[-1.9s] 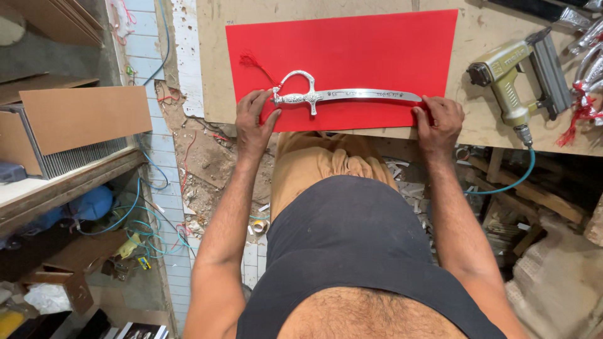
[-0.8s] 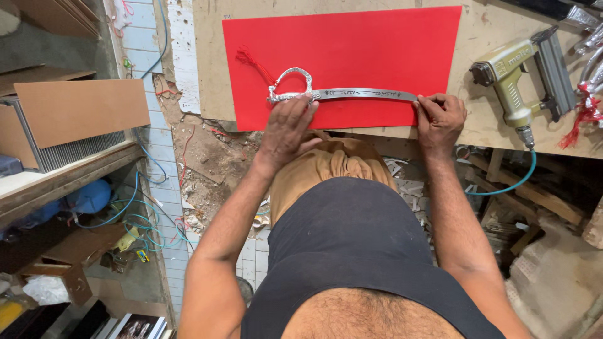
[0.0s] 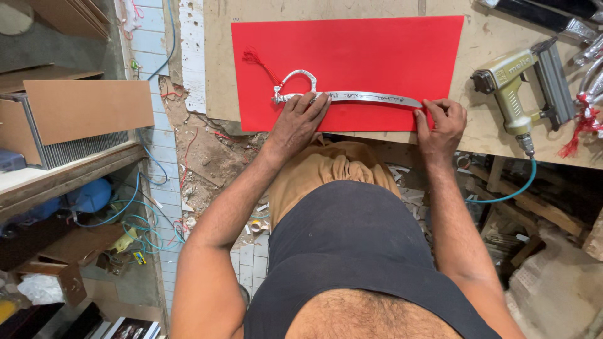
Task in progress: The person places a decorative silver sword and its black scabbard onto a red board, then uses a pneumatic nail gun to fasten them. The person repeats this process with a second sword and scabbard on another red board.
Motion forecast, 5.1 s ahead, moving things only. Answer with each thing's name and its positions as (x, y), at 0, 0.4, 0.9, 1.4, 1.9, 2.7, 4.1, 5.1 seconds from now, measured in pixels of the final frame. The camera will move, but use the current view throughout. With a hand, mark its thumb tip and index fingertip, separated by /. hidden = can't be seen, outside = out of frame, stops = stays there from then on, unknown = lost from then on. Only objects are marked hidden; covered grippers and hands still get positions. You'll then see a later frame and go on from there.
red board: (346, 74) (346, 74) (346, 74) (346, 74) (343, 73) (346, 76) (435, 84) (501, 102)
silver sword with red tassel: (347, 95) (346, 94) (345, 95) (346, 95) (345, 96) (345, 97) (441, 87) (496, 111)
olive green pneumatic nail gun: (519, 89) (519, 89) (519, 89) (519, 89) (519, 89) (519, 89) (440, 172) (386, 149)
left hand: (322, 129)/(326, 97) (321, 130)/(329, 96) (323, 131)/(329, 96) (326, 133)/(330, 97) (323, 130)/(327, 95) (320, 131)/(330, 93) (338, 105)/(353, 73) (365, 126)/(383, 88)
right hand: (416, 112)/(428, 101) (425, 118)/(447, 106) (397, 106)/(403, 96) (400, 103)/(403, 94) (432, 105)/(440, 103) (453, 98)/(445, 102) (422, 158)/(428, 148) (374, 139)/(368, 134)

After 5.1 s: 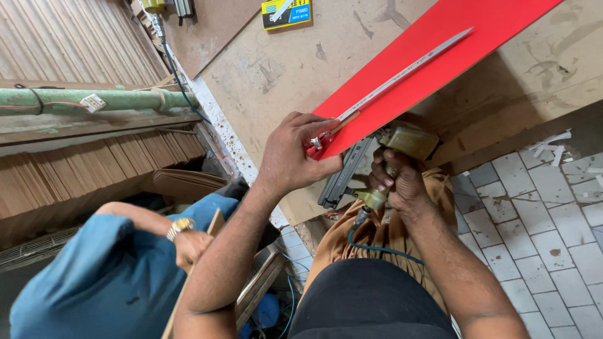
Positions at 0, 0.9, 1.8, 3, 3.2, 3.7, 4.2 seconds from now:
red board: (415, 64) (426, 60) (371, 143) (366, 153) (381, 124) stops
silver sword with red tassel: (391, 82) (394, 80) (389, 156) (353, 146) (363, 129) stops
black scabbard with silver ends: outside outside outside (517, 1) (478, 94) (403, 209) (371, 151)
olive green pneumatic nail gun: (382, 162) (376, 168) outside (554, 36) stops
left hand: (335, 158)/(335, 121) (340, 156)/(340, 122) (363, 159)/(328, 121) (389, 197)/(398, 194) (406, 203)/(387, 193) (378, 274)/(359, 259) (291, 320)/(252, 293)
right hand: (390, 155)/(384, 153) (382, 158)/(376, 157) outside (516, 42)/(508, 28) (462, 139)/(440, 135) (426, 216)/(413, 202) (376, 225)/(377, 215)

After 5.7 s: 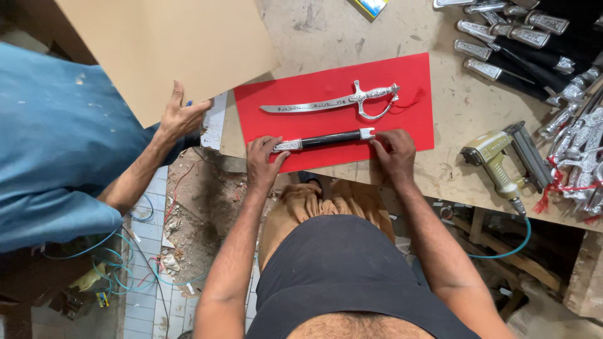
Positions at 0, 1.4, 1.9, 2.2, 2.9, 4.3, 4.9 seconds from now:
black scabbard with silver ends: (324, 140) (322, 138) (325, 153) (320, 161) (321, 150) (327, 141) (329, 144)
left hand: (288, 155)/(280, 138) (291, 154)/(285, 137) (306, 162)/(296, 146) (318, 171)/(290, 160) (312, 160)/(295, 146) (291, 155)/(285, 140) (289, 156)/(268, 128)
right hand: (373, 142)/(379, 132) (367, 140)/(377, 128) (356, 154)/(363, 147) (349, 142)/(370, 151) (356, 149)/(362, 138) (371, 141)/(376, 132) (377, 143)/(391, 123)

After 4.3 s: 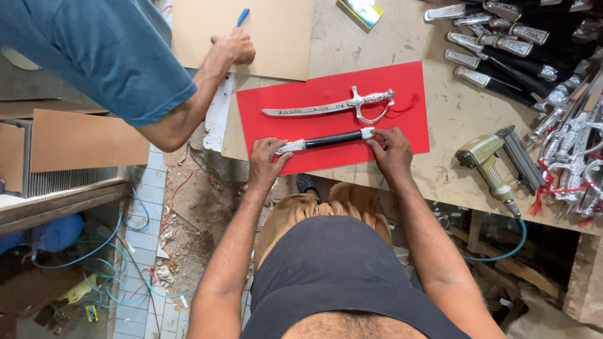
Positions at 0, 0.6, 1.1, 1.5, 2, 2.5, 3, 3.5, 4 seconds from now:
red board: (334, 120) (334, 120) (335, 119) (340, 126) (342, 123) (346, 121) (394, 101) (485, 89) (511, 107)
silver sword with red tassel: (330, 108) (330, 108) (330, 108) (330, 108) (330, 108) (330, 108) (338, 85) (376, 75) (384, 87)
black scabbard with silver ends: (325, 140) (327, 142) (327, 142) (327, 142) (326, 144) (325, 144) (340, 107) (390, 89) (409, 103)
olive green pneumatic nail gun: (496, 165) (496, 165) (496, 165) (496, 165) (496, 165) (496, 165) (545, 139) (475, 169) (404, 159)
left hand: (291, 156)/(285, 142) (289, 158)/(269, 130) (280, 162)/(254, 139) (284, 168)/(258, 145) (329, 167)/(338, 144) (326, 159)/(335, 142) (322, 136)/(342, 103) (340, 114)/(367, 84) (351, 122)/(381, 92)
right hand: (368, 142)/(373, 134) (375, 145)/(388, 125) (399, 145)/(419, 126) (401, 152)/(421, 134) (395, 153)/(417, 136) (399, 152)/(420, 138) (464, 147)/(489, 115) (413, 170)/(411, 168) (372, 156)/(367, 156)

